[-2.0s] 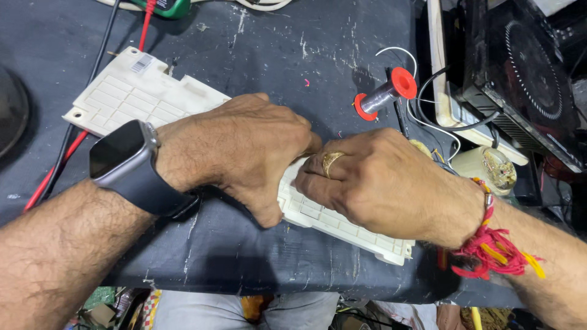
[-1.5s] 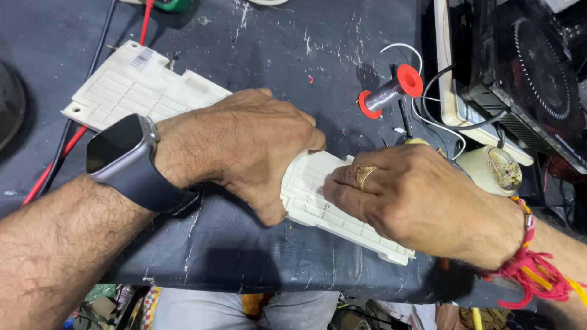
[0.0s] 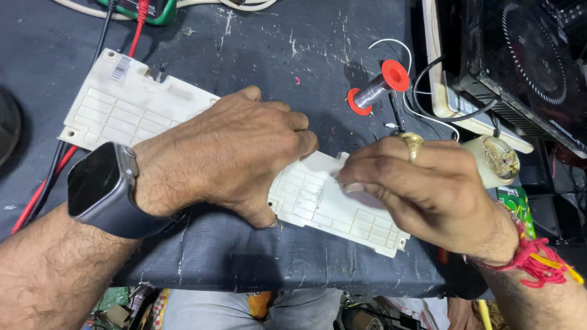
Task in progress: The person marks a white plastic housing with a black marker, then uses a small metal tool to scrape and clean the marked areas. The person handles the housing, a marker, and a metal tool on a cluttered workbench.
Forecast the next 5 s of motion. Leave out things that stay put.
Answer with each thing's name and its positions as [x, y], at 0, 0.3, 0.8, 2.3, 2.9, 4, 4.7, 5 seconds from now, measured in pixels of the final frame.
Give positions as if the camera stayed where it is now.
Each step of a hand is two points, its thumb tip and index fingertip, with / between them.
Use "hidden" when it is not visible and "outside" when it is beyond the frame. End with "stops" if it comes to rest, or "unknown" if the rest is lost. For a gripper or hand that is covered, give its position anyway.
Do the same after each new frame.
long white plastic housing: [231, 159] [229, 152] [230, 151] [220, 155] [222, 159] [227, 156] stops
small metal blade: [334, 177] [332, 185] [329, 193] hidden hidden hidden hidden hidden
left hand: [259, 228]/[302, 149] [266, 233]/[307, 150] [268, 234]/[304, 151] [265, 227]/[286, 150] [264, 229]/[290, 152] [266, 226]/[286, 150] [263, 224]/[292, 149] [265, 231]/[295, 149]
right hand: [365, 182]/[344, 174] [386, 194]/[357, 185] [360, 207]/[341, 194] [340, 206]/[324, 191] [314, 198]/[302, 187] [324, 194]/[307, 181] [330, 202]/[309, 185] [331, 207]/[315, 190]

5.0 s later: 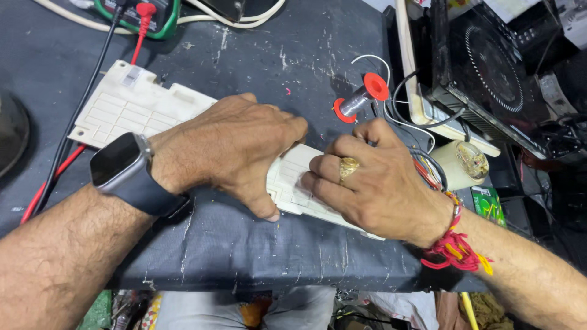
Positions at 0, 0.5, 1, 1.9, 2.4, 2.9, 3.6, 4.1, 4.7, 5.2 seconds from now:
long white plastic housing: [229, 154] [245, 160] [243, 164] [259, 190] [254, 186] [271, 180] [234, 212] [237, 209] [255, 197] [256, 200]
small metal blade: hidden [421, 201] [404, 204] [356, 188] hidden hidden [323, 170] [323, 173] [318, 178] [320, 179]
left hand: [262, 222]/[288, 146] [281, 228]/[290, 154] [282, 220]/[295, 154] [303, 200]/[266, 144] [317, 170]/[265, 150] [308, 135]/[282, 140] [307, 144]/[285, 154] [294, 128]/[290, 138] [300, 132]/[301, 130] [298, 181]/[291, 124]
right hand: [322, 194]/[307, 179] [417, 198]/[427, 199] [409, 204]/[417, 207] [367, 196]/[370, 189] [336, 161]/[333, 150] [348, 148]/[343, 143] [333, 175]/[330, 168] [333, 181]/[337, 166] [331, 199]/[333, 181] [331, 193]/[335, 183]

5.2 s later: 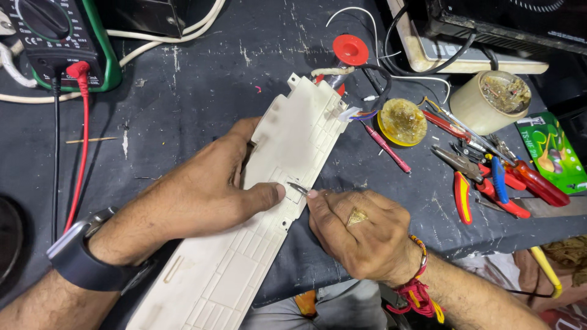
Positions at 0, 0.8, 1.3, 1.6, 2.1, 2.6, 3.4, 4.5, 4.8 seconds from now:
long white plastic housing: [243, 225] [243, 217] [242, 216] [243, 214] [243, 214] [244, 215] [249, 213] [255, 209] [256, 209]
small metal blade: [299, 189] [298, 185] [300, 184] [300, 182] [299, 180] [304, 180] [299, 178] stops
left hand: [279, 195]/[263, 129] [280, 185]/[251, 130] [280, 184]/[250, 133] [282, 180]/[249, 136] [281, 177]/[247, 137] [275, 185]/[259, 123] [289, 188]/[263, 137] [294, 189]/[280, 130] [293, 187]/[276, 130]
right hand: [317, 198]/[314, 191] [315, 226]/[309, 193] [311, 220]/[310, 194] [311, 220]/[310, 192] [314, 226]/[309, 191] [325, 200]/[321, 181] [319, 195]/[314, 183] [319, 213]/[313, 185] [316, 215]/[312, 188]

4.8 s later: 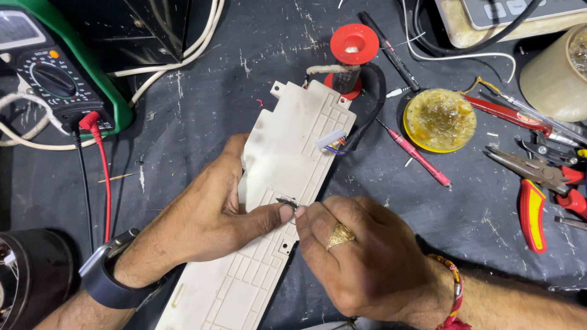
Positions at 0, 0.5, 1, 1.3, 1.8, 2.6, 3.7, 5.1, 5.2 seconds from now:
small metal blade: [289, 204] [289, 203] [303, 196] [295, 205] [296, 201] [296, 200] [301, 200] [303, 209] [302, 207]
left hand: [288, 212]/[271, 148] [290, 213]/[263, 140] [286, 218]/[254, 131] [291, 216]/[259, 124] [286, 207]/[258, 131] [285, 202]/[266, 143] [288, 226]/[261, 130] [286, 228]/[256, 137] [286, 227]/[255, 140]
right hand: [309, 245]/[303, 216] [311, 230]/[300, 208] [328, 196]/[323, 191] [319, 209]/[316, 205] [323, 217]/[311, 207] [322, 225]/[308, 204] [321, 232]/[313, 208] [323, 220]/[323, 216] [324, 223]/[323, 218]

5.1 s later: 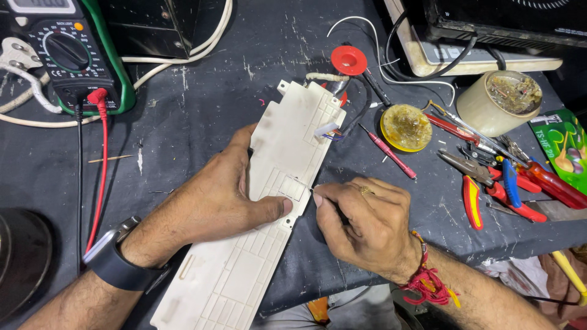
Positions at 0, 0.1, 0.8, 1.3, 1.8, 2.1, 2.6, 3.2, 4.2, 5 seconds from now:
left hand: [286, 206]/[256, 129] [285, 207]/[254, 132] [285, 192]/[253, 133] [290, 193]/[261, 118] [302, 190]/[264, 106] [300, 192]/[258, 112] [293, 192]/[255, 118] [292, 197]/[249, 112] [292, 214]/[244, 110] [290, 214]/[247, 109]
right hand: [321, 197]/[323, 192] [321, 199]/[322, 194] [322, 208]/[313, 190] [321, 209]/[313, 191] [322, 208]/[316, 189] [321, 211]/[314, 190] [316, 207]/[312, 190] [313, 198]/[310, 188] [320, 189]/[319, 182] [321, 191]/[315, 185]

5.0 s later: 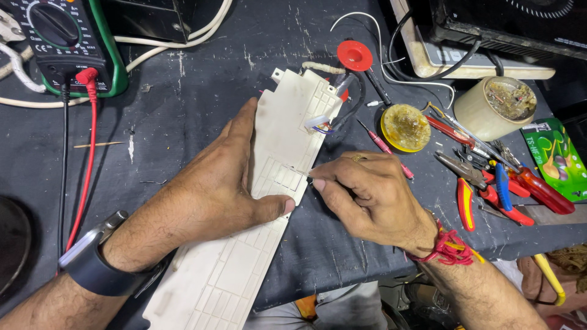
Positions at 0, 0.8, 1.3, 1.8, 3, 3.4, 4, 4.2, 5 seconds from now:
right hand: [321, 184]/[315, 178] [324, 182]/[324, 178] [312, 191]/[312, 182] [311, 203]/[302, 180] [318, 194]/[312, 182] [315, 194]/[312, 183] [314, 191]/[311, 184] [320, 188]/[316, 184] [315, 174]/[314, 174]

